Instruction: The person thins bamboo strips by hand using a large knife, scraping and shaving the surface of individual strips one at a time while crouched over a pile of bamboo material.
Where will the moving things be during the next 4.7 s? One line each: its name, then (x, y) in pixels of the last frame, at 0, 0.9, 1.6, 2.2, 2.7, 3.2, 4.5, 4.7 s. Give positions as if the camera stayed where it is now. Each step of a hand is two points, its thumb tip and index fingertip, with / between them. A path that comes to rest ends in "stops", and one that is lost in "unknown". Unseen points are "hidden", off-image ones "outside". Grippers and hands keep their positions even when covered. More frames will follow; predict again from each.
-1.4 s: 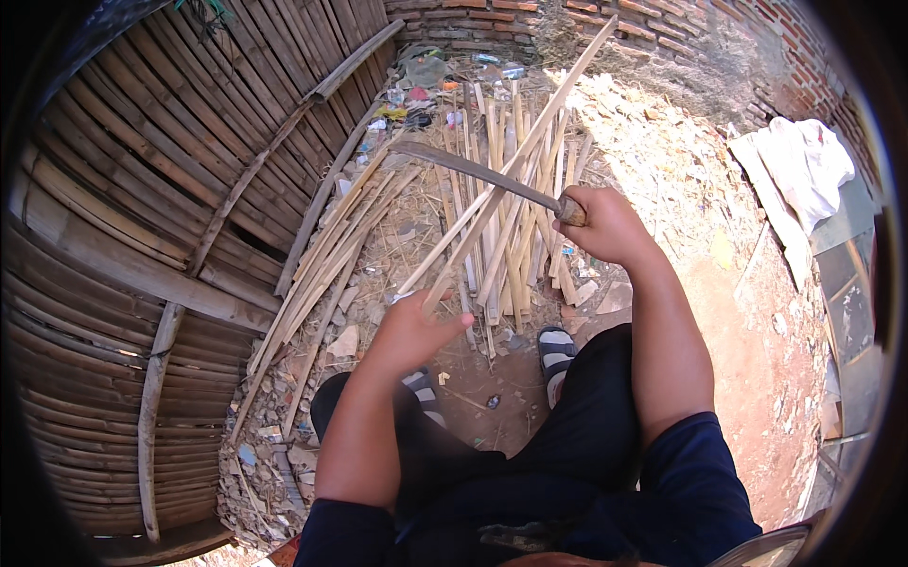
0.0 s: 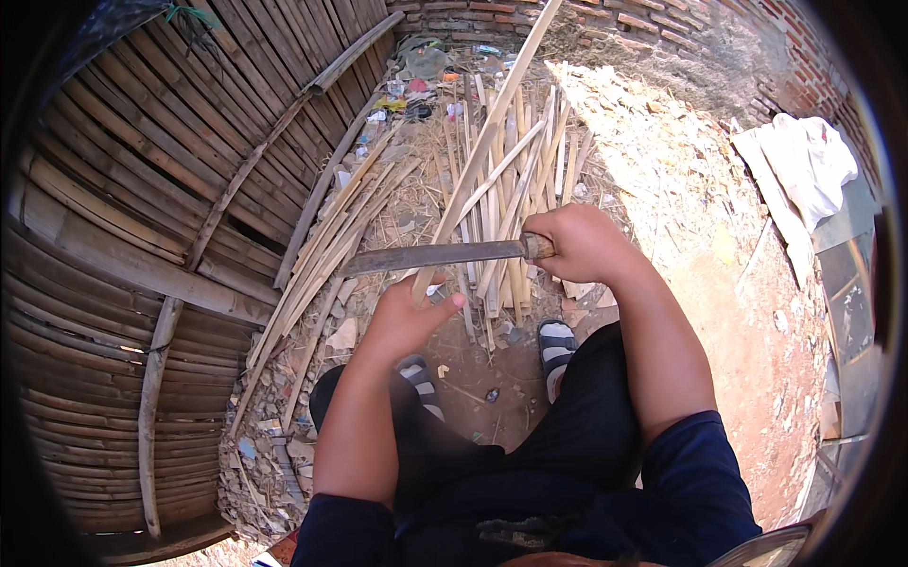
large knife with wooden handle: (451, 254) (445, 226) (430, 283) (431, 279) (419, 278) (426, 269) (462, 192) (471, 187)
long flat bamboo strip: (484, 142) (480, 150) (482, 160) (488, 160) (479, 163) (472, 169) (481, 162) (481, 154)
right hand: (539, 257)/(539, 237) (537, 249)/(537, 232) (531, 271)/(525, 256) (528, 270)/(524, 255) (518, 269)/(514, 253) (525, 264)/(524, 248) (545, 236)/(548, 216) (551, 230)/(557, 215)

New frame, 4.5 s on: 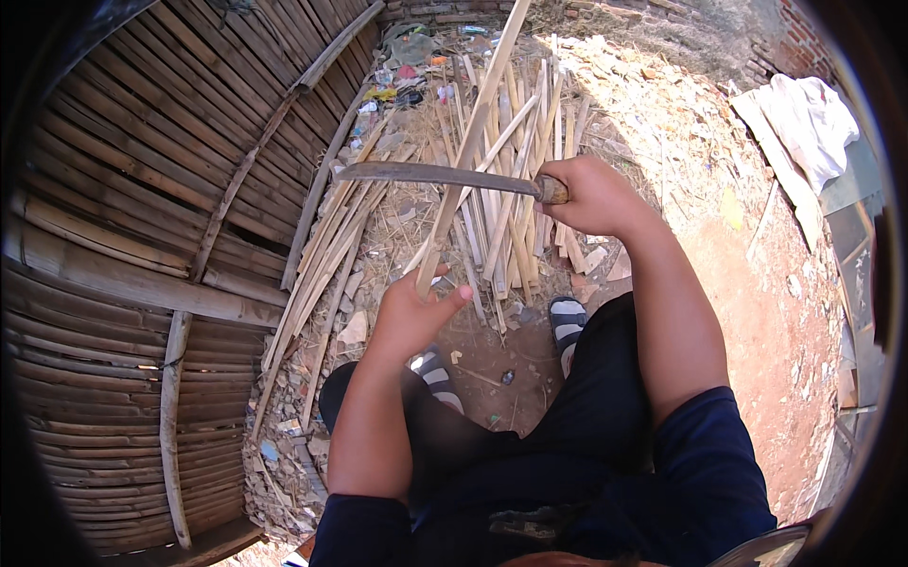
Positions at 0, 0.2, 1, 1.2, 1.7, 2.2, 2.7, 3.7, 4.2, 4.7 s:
large knife with wooden handle: (453, 176) (462, 170) (431, 253) (481, 122) (447, 183) (422, 248) (421, 258) (404, 249) (406, 248) (408, 256)
long flat bamboo strip: (470, 143) (469, 135) (467, 129) (481, 125) (492, 142) (487, 143) (479, 144) (475, 148) (468, 148) (456, 154)
left hand: (469, 293)/(441, 277) (469, 289)/(442, 274) (438, 280)/(403, 264) (443, 284)/(409, 267) (465, 305)/(441, 282) (470, 308)/(441, 278) (477, 305)/(444, 269) (484, 287)/(446, 266) stops
right hand: (543, 214)/(544, 192) (548, 207)/(553, 191) (531, 244)/(526, 223) (554, 187)/(563, 170) (535, 212)/(542, 195) (521, 238)/(519, 222) (526, 241)/(516, 222) (510, 248)/(496, 234) stops

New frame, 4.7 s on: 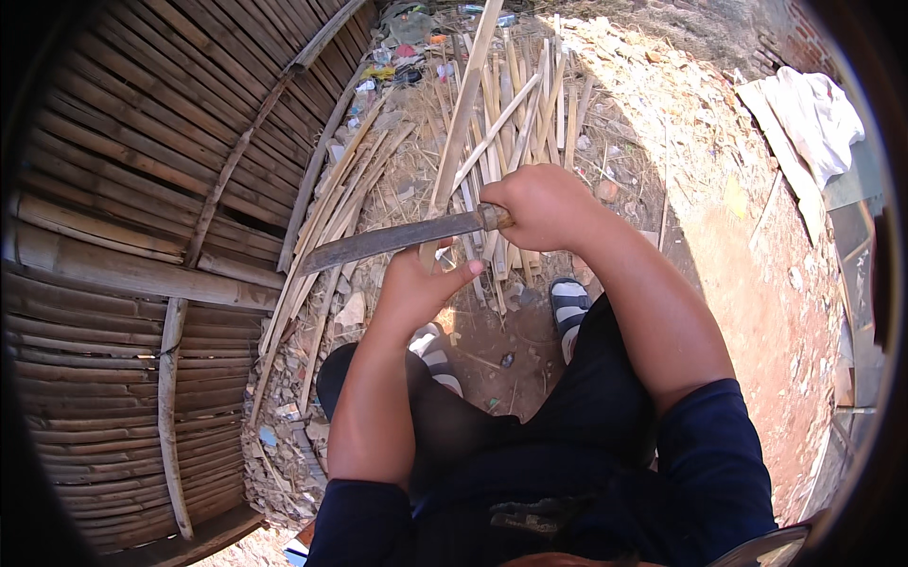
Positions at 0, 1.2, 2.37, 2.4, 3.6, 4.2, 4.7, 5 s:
large knife with wooden handle: (407, 234) (419, 220) (416, 227) (417, 229) (422, 207) (428, 188) (419, 218) (415, 222)
long flat bamboo strip: (458, 129) (456, 138) (451, 143) (453, 143) (452, 141) (461, 141) stops
right hand: (516, 226)/(499, 212) (530, 209)/(517, 196) (526, 216)/(515, 204) (528, 215)/(518, 203) (534, 206)/(522, 191) (537, 200)/(525, 182) (533, 210)/(520, 192) (525, 212)/(513, 195)

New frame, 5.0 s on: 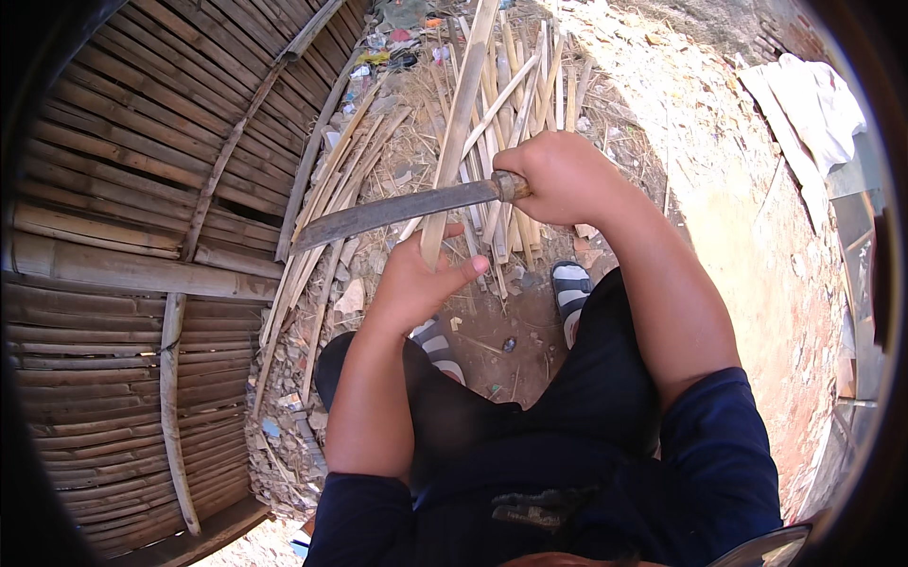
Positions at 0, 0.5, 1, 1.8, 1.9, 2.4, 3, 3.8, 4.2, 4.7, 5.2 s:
large knife with wooden handle: (410, 206) (413, 176) (418, 184) (420, 209) (427, 174) (427, 208) (404, 207) (402, 177) (413, 206) stops
long flat bamboo strip: (457, 129) (451, 122) (468, 132) (470, 126) (473, 124) (474, 114) (438, 115) (437, 112) (456, 109) (438, 121) (463, 124)
left hand: (487, 262)/(457, 235) (484, 259)/(455, 236) (488, 265)/(456, 240) (487, 266)/(458, 238) (485, 266)/(457, 238) (483, 263)/(447, 234) (469, 260)/(431, 232) (414, 241)/(372, 216) (429, 232)/(400, 225) (463, 243)/(433, 258) (477, 262)/(449, 262)
right hand: (524, 194)/(511, 176) (527, 187)/(516, 169) (521, 185)/(519, 172) (525, 200)/(518, 174) (530, 186)/(528, 162) (522, 207)/(526, 180) (513, 204)/(513, 178) (522, 185)/(522, 166) (535, 198)/(528, 183) (540, 188)/(535, 173) (534, 192)/(526, 176)

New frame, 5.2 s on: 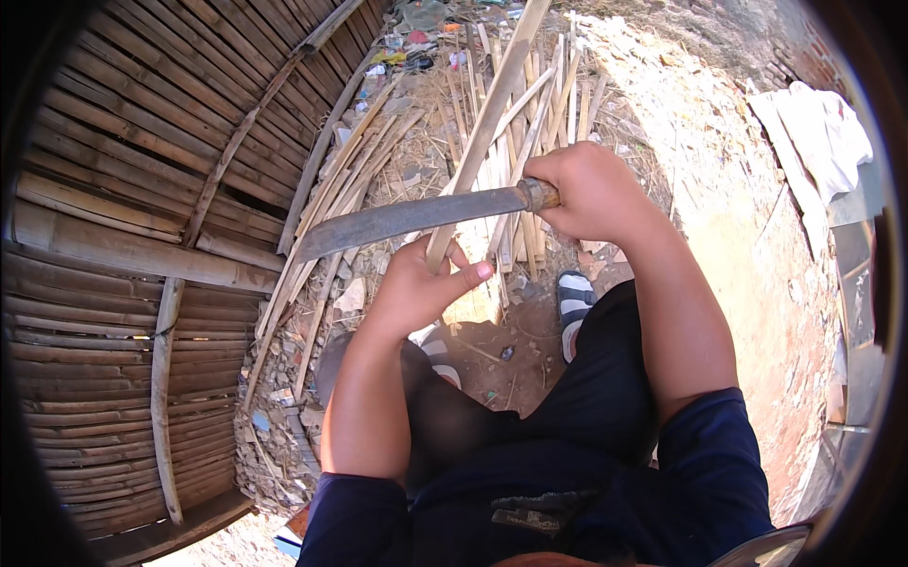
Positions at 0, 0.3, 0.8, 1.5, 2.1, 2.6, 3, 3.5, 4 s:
large knife with wooden handle: (428, 213) (422, 217) (435, 156) (431, 204) (450, 138) (454, 132) (460, 121) (478, 103) (477, 104)
long flat bamboo strip: (482, 132) (465, 134) (461, 134) (469, 141) (476, 124) (459, 150) (456, 144) (456, 139) (459, 138)
left hand: (487, 270)/(459, 267) (487, 272)/(461, 276) (487, 280)/(464, 283) (491, 288)/(469, 277) (493, 291)/(472, 280) (491, 281)/(473, 280) (485, 280)/(472, 276) stops
right hand: (548, 204)/(540, 188) (541, 202)/(535, 185) (555, 185)/(548, 164) (551, 194)/(545, 178) (562, 172)/(568, 157) (565, 169)/(570, 156) (566, 165)/(575, 147) stops

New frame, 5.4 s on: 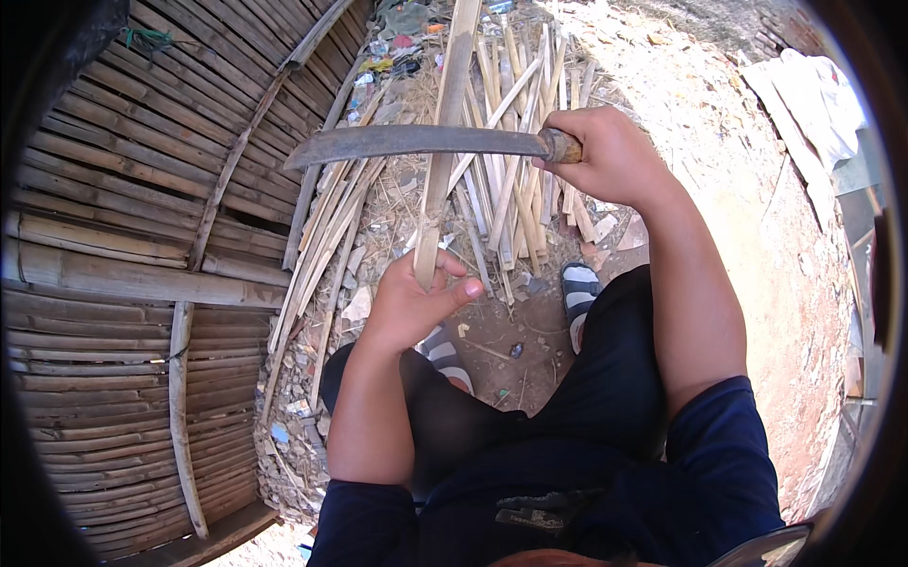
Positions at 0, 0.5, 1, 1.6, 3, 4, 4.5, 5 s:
large knife with wooden handle: (433, 139) (436, 140) (441, 131) (440, 127) (452, 103) (440, 188) (431, 200) (436, 186)
long flat bamboo strip: (447, 120) (450, 120) (442, 149) (441, 148) (442, 143) stops
right hand: (546, 169)/(550, 146) (553, 165)/(557, 147) (551, 162)/(562, 145) (555, 157)/(559, 140) (558, 151)/(564, 130) (544, 189)/(550, 159) (536, 192)/(541, 167) (543, 185)/(547, 160)

